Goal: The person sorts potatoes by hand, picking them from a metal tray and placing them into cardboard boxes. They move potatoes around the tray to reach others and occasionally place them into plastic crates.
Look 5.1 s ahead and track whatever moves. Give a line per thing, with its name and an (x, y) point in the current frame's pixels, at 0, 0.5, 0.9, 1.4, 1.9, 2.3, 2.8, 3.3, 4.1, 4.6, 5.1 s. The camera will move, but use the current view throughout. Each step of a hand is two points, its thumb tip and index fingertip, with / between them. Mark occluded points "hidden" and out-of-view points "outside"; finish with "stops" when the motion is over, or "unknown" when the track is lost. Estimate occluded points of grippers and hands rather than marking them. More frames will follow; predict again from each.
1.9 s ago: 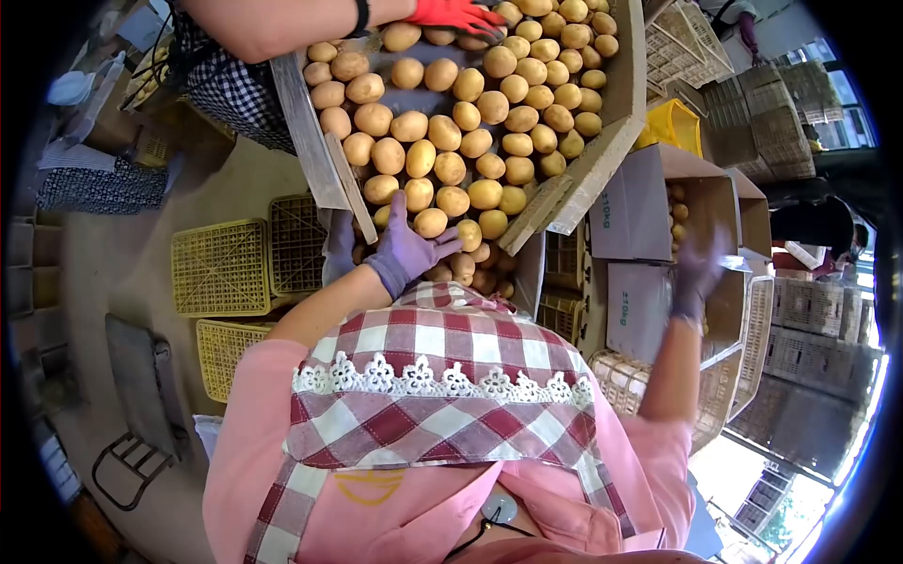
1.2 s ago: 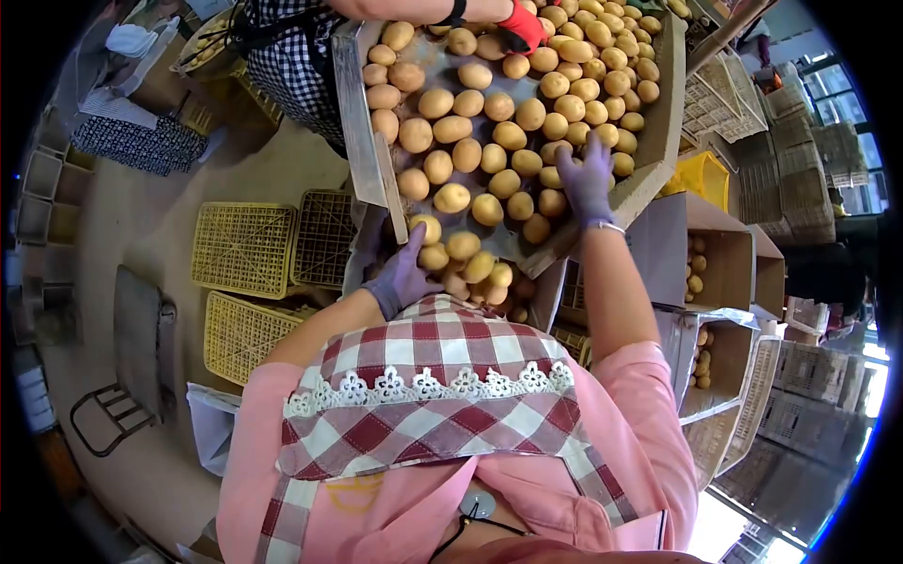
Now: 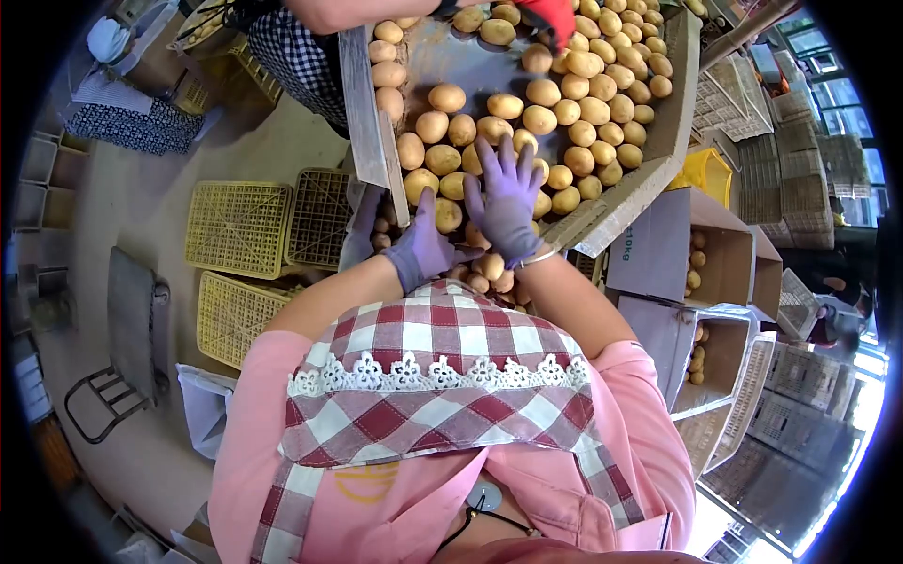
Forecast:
round yellow potato: (420, 186) (420, 188) (422, 189) (408, 191) (420, 219) hidden hidden hidden hidden hidden hidden
left hand: (448, 205)/(457, 201) (424, 188)/(470, 214) (425, 181)/(458, 202) (427, 176)/(453, 194) (420, 208)/(428, 209) (410, 193)/(446, 214) (412, 191)/(447, 214) (406, 189)/(454, 201) (445, 236)/(422, 207) (406, 193)/(449, 219) (411, 188)/(443, 207)
right hand: (463, 181)/(476, 144) (446, 169)/(445, 131) (542, 148)/(547, 128) (697, 248)/(725, 244) (425, 221)/(423, 178) (494, 163)/(534, 127) (561, 129)/(575, 121) (425, 220)/(422, 179) (474, 223)/(465, 190) (433, 236)/(437, 187) (562, 221)/(567, 198)

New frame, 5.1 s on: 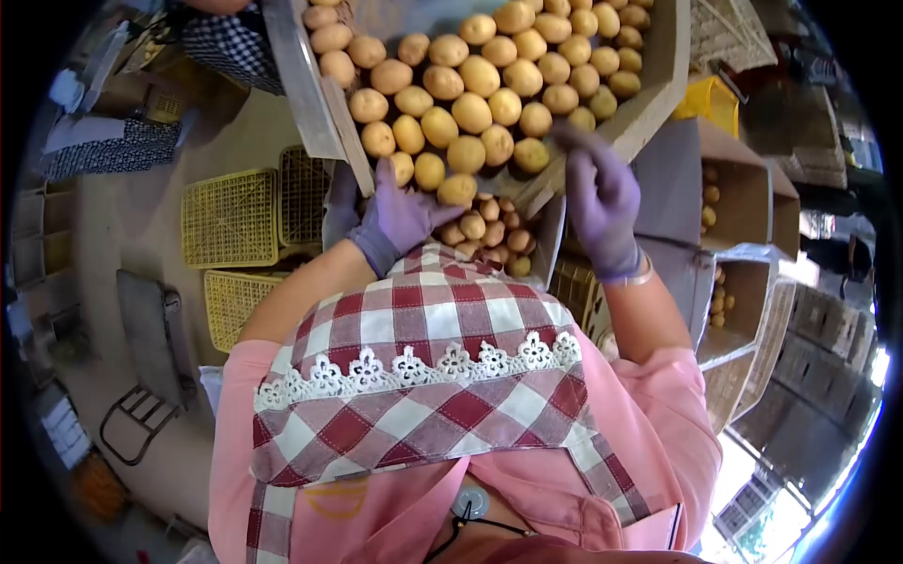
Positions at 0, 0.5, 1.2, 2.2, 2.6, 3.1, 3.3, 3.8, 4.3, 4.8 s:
oval tan potato: hidden hidden hidden (395, 92) (394, 45) (726, 186) hidden hidden hidden hidden
left hand: (382, 150)/(425, 164) (412, 137)/(462, 168) (421, 131)/(454, 138) (407, 168)/(437, 184) (407, 133)/(441, 146) (404, 132)/(435, 163) (415, 129)/(444, 161) (422, 131)/(461, 164) (401, 153)/(446, 175) (401, 154)/(437, 176)
right hand: (555, 166)/(557, 137) (481, 242)/(500, 209) (449, 277)/(443, 268) (425, 143)/(413, 115) (401, 82)/(384, 56) (715, 215)/(722, 205) (725, 391)/(732, 391) (495, 159)/(493, 138) (475, 141)/(463, 118) (477, 149)/(480, 127)

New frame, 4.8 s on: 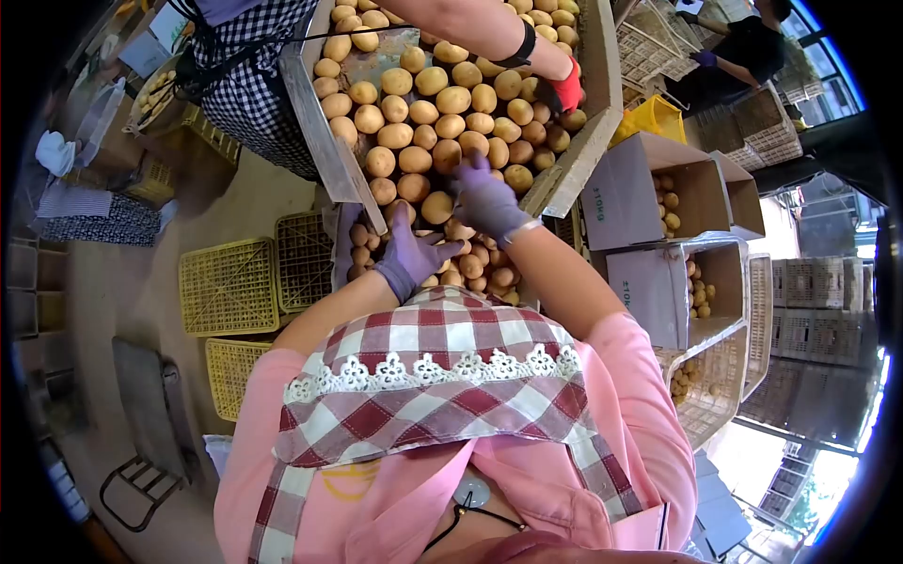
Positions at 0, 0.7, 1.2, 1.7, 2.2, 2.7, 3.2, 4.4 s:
left hand: (398, 203)/(427, 223) (396, 203)/(428, 217) (424, 208)/(422, 204) (394, 200)/(429, 222) (394, 210)/(421, 225) (418, 182)/(449, 210) (410, 183)/(443, 215) (396, 228)/(409, 228)
right hand: (460, 191)/(460, 172) (566, 190)/(573, 165) (478, 154)/(480, 118) (698, 304)/(712, 300) (482, 208)/(497, 198) (561, 284)/(566, 278) (490, 262)/(504, 257) (448, 216)/(446, 165)

